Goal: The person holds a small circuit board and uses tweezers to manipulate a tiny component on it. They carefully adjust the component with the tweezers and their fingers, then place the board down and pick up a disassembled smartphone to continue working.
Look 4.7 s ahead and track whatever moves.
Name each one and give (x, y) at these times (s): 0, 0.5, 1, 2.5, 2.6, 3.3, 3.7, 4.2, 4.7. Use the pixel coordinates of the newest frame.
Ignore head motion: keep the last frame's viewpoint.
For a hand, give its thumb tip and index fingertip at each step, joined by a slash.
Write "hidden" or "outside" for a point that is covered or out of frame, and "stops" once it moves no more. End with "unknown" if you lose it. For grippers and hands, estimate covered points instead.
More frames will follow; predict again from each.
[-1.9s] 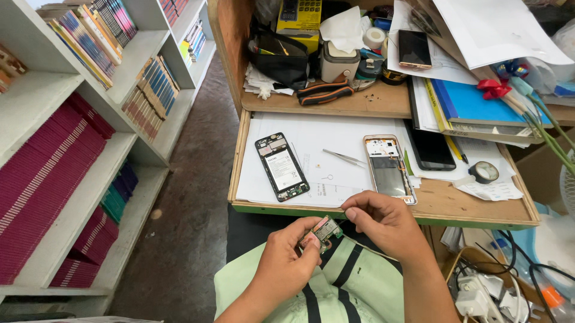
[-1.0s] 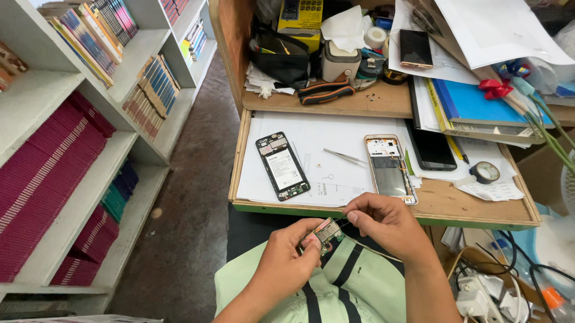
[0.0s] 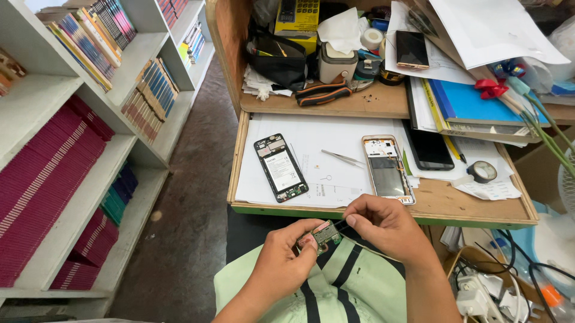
small green circuit board: (322, 237) (323, 232) (322, 235) (316, 231) (315, 231) (325, 224) (320, 221) stops
black SIM card tray: (341, 225) (346, 213) (343, 223) (329, 214) (328, 215) (339, 205) (328, 199) (326, 202) (324, 204)
left hand: (313, 239)/(328, 225) (316, 237)/(329, 219) (323, 240)/(323, 233) (324, 242)/(323, 220) (322, 242)/(323, 221) (323, 237)/(325, 222) (314, 226)/(316, 221) (316, 228)/(317, 226) (315, 227)/(317, 226)
right hand: (349, 217)/(345, 221) (359, 216)/(353, 211) (352, 215)/(350, 212) (332, 215)/(333, 205) (330, 215)/(329, 206) (340, 207)/(343, 197) (331, 221)/(330, 193) (331, 220)/(328, 196) (330, 220)/(323, 201)

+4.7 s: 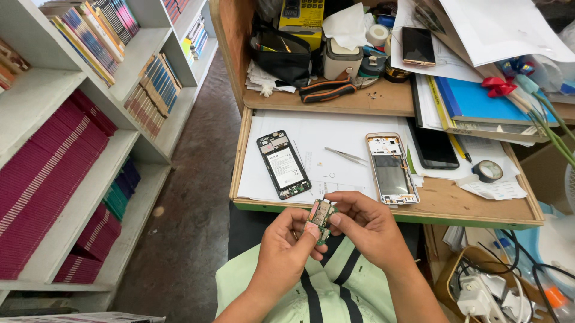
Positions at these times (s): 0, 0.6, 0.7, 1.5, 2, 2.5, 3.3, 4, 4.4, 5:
small green circuit board: (321, 219) (321, 218) (323, 220) (331, 229) (327, 222) (321, 220) (330, 225) (330, 228) (330, 228) (331, 222)
black SIM card tray: (326, 201) (328, 201) (331, 201) (339, 211) (338, 202) (329, 202) (340, 208) hidden hidden (343, 203)
left hand: (316, 224)/(319, 223) (316, 224)/(318, 223) (318, 225)/(319, 223) (325, 235)/(327, 236) (320, 229)/(324, 229) (317, 226)/(318, 223) (323, 231)/(325, 230) (324, 233)/(327, 234) (324, 234)/(327, 234) (324, 230)/(326, 229)
right hand: (332, 217)/(325, 198) (334, 217)/(328, 198) (341, 209)/(332, 196) (347, 206)/(332, 209) (350, 202)/(341, 190) (337, 211)/(331, 196) (347, 208)/(340, 201) (345, 213)/(334, 210) (354, 212)/(334, 211) (353, 200)/(343, 188)

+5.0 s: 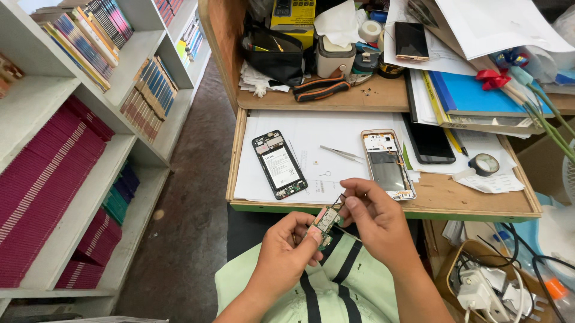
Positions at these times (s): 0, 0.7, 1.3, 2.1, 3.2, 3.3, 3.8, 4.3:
small green circuit board: (327, 223) (319, 221) (323, 223) (322, 227) (326, 225) (325, 221) (331, 227) (331, 233)
black SIM card tray: (339, 203) (327, 201) (334, 207) hidden (340, 208) (337, 201) (336, 205) (333, 212)
left hand: (320, 231)/(322, 229) (314, 226)/(316, 223) (314, 230)/(318, 228) (316, 232)/(320, 231) (318, 232)/(324, 230) (316, 229)/(321, 227) (329, 236)/(331, 232) (330, 240)/(330, 243)
right hand: (349, 199)/(338, 188) (336, 209)/(331, 194) (343, 206)/(335, 198) (337, 212)/(329, 208) (355, 208)/(328, 206) (349, 203)/(339, 189) (341, 209)/(338, 196) (332, 210)/(330, 202)

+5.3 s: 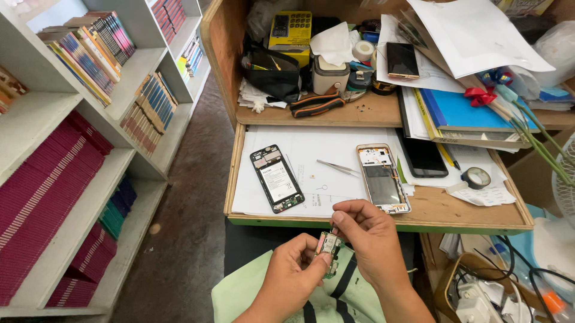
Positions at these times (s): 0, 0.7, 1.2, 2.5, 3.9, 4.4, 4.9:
small green circuit board: (329, 250) (329, 251) (329, 250) (326, 246) (323, 238) (316, 237) (326, 240)
black SIM card tray: (335, 230) (334, 231) (333, 230) (329, 223) (329, 215) (332, 217) (335, 220)
left hand: (328, 255)/(325, 261) (328, 256)/(326, 262) (328, 256)/(327, 262) (326, 252)/(328, 254) (322, 245)/(328, 252) (316, 242)/(319, 253) (321, 249)/(322, 260)
right hand: (336, 214)/(335, 209) (333, 217)/(333, 212) (333, 217)/(332, 210) (327, 223)/(327, 216) (328, 217)/(329, 210) (322, 225)/(318, 217) (343, 223)/(336, 212)

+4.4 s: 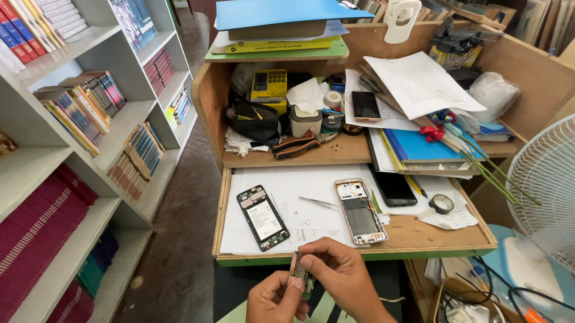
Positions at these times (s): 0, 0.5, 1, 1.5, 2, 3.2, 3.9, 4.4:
small green circuit board: (301, 272) (310, 274) (315, 277) stops
black SIM card tray: (313, 251) (316, 253) hidden hidden hidden (328, 246) (329, 251) (326, 252)
left hand: (301, 277)/(304, 288) (306, 283)/(308, 295) (312, 286)/(310, 300) stops
right hand: (304, 259)/(300, 252) (324, 255)/(316, 246) (330, 257)/(316, 254) (325, 260)/(318, 260) (328, 263)/(318, 260) (331, 245)/(330, 239) (337, 242)/(334, 236) (333, 245)/(330, 240)

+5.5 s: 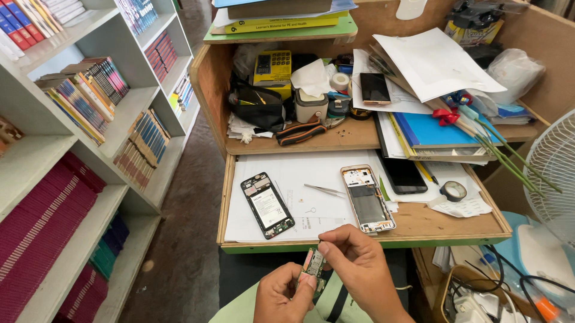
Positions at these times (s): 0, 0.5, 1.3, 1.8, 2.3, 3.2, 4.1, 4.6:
left hand: (312, 279)/(309, 294) (312, 276)/(310, 292) (315, 276)/(311, 292) (305, 270)/(306, 286) (309, 274)/(303, 292) (316, 278)/(312, 294) stops
right hand: (321, 245)/(320, 242) (327, 243)/(324, 235) (328, 238)/(329, 235) (317, 247)/(311, 241) (331, 243)/(323, 235) (329, 251)/(319, 251) (340, 244)/(316, 235) (332, 236)/(330, 233)

